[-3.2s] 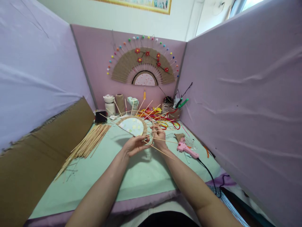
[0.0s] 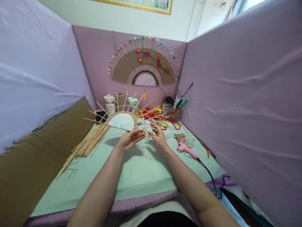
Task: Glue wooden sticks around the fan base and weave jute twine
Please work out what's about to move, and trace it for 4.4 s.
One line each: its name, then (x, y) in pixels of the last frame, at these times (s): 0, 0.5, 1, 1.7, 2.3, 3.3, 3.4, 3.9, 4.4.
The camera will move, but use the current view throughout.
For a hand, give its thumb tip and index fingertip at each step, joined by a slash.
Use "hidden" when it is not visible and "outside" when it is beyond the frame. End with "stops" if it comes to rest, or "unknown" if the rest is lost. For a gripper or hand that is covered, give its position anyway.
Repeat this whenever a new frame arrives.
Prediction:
semicircular fan base with wooden sticks: (123, 120) (129, 120) (122, 121) (119, 121) (122, 122) (132, 124) (131, 123) (121, 119) (122, 120)
loose jute twine strand: (148, 134) (150, 133) (153, 132) stops
left hand: (139, 130)/(141, 122) (141, 135)/(146, 132) (135, 136)/(138, 130) (133, 134)/(136, 129) (134, 138)/(138, 132) (136, 145)/(144, 133) (135, 144)/(143, 133) (124, 139)/(132, 129) (124, 141)/(133, 131)
right hand: (149, 132)/(150, 124) (146, 134)/(145, 137) (156, 131)/(157, 128) (157, 128)/(160, 125) (159, 126)/(162, 124) (154, 128)/(157, 127) (154, 129)/(157, 127) (160, 128)/(161, 124) (162, 126)/(164, 123)

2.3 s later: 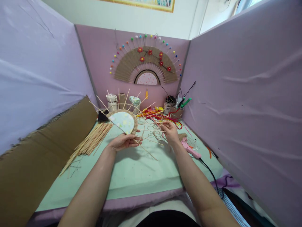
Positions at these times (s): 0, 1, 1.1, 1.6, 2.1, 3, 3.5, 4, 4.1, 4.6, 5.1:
semicircular fan base with wooden sticks: (124, 120) (133, 123) (132, 122) (122, 118) (124, 119) (141, 127) (140, 126) (128, 123) (126, 122) (124, 123) (135, 129)
left hand: (136, 137)/(140, 131) (137, 144)/(146, 132) (136, 143)/(144, 132) (126, 138)/(134, 128) (125, 140)/(134, 130) (136, 150)/(147, 142) (137, 138)/(145, 134) (123, 132)/(131, 126) (120, 131)/(128, 125) (118, 131)/(125, 125) (126, 139)/(138, 134)
right hand: (161, 125)/(163, 123) (156, 127)/(159, 126) (155, 128)/(158, 126) (161, 127)/(162, 123) (163, 126)/(165, 122) (160, 126)/(162, 124) (159, 125)/(161, 125) (161, 125)/(163, 123) (162, 125)/(163, 123) (166, 123)/(168, 122) (160, 125)/(162, 124)

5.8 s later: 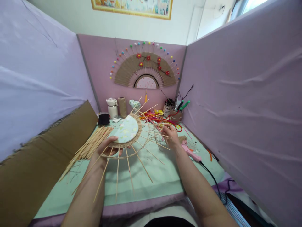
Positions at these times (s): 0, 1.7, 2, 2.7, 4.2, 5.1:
semicircular fan base with wooden sticks: (128, 131) (121, 125) (115, 124) (98, 119) (132, 151) (126, 161)
loose jute twine strand: (157, 133) (156, 133) (157, 132) (153, 128) (151, 134) (156, 136)
left hand: (119, 138)/(129, 137) (110, 133)/(118, 133) unknown
right hand: (163, 127)/(165, 125) (158, 129)/(158, 132) (162, 126)/(162, 129) (171, 99)/(167, 101) (148, 129)/(146, 132) (156, 129)/(157, 130)

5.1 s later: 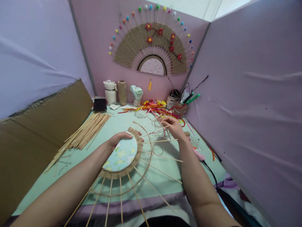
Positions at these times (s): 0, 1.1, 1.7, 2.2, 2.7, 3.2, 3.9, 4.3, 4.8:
semicircular fan base with wooden sticks: (124, 156) (127, 159) (130, 160) (130, 160) (130, 161) stops
loose jute twine strand: (159, 131) (158, 129) (151, 129) (150, 129) (153, 128) (153, 125) (153, 124) (150, 122) (150, 126)
left hand: (132, 138)/(140, 136) (135, 141)/(138, 143) (135, 131)/(144, 136) (136, 130)/(143, 127) (136, 133)/(140, 123) (135, 133)/(139, 122) (135, 133)/(139, 122) (135, 134)/(139, 122) (135, 129)/(140, 125)
right hand: (161, 123)/(161, 124) (156, 119)/(156, 119) (138, 122)/(141, 124) (137, 123)/(139, 125) (143, 122)/(143, 119) (148, 108)/(148, 108) (147, 105)/(148, 104) (134, 100)/(137, 101) (134, 127)/(138, 127)

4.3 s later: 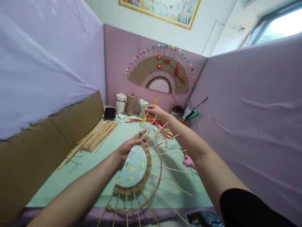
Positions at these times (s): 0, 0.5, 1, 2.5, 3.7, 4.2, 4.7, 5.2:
loose jute twine strand: (156, 132) (155, 136) (154, 140) (156, 137) (157, 134) stops
left hand: (142, 140)/(146, 131) (143, 136)/(147, 133) (137, 128)/(139, 135) (139, 133)/(136, 138) (142, 134)/(140, 137) (142, 134)/(141, 136) (143, 134)/(143, 136) (145, 135)/(144, 136)
right hand: (143, 111)/(146, 112) (141, 135)/(144, 136) (149, 138)/(151, 140) (154, 134)/(155, 136) (157, 125)/(156, 121) (157, 124)/(157, 120) (158, 125)/(158, 122) (160, 126)/(160, 123)

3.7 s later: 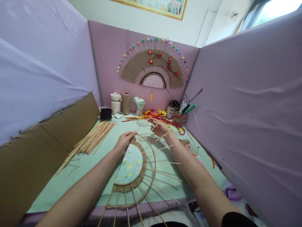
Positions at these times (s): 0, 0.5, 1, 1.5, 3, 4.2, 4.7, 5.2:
loose jute twine strand: (153, 131) (153, 131) (154, 131) (155, 131) (155, 136) (157, 138) stops
left hand: (138, 132)/(137, 135) (138, 132)/(138, 134) (139, 132)/(139, 134) (141, 133)/(141, 134) (132, 128)/(137, 131) (136, 132)/(139, 132) (136, 132)/(139, 132) (134, 129)/(142, 130)
right hand: (153, 121)/(152, 118) (153, 121)/(153, 117) (154, 121)/(154, 118) (156, 122)/(156, 119) (154, 145)/(151, 145) unknown

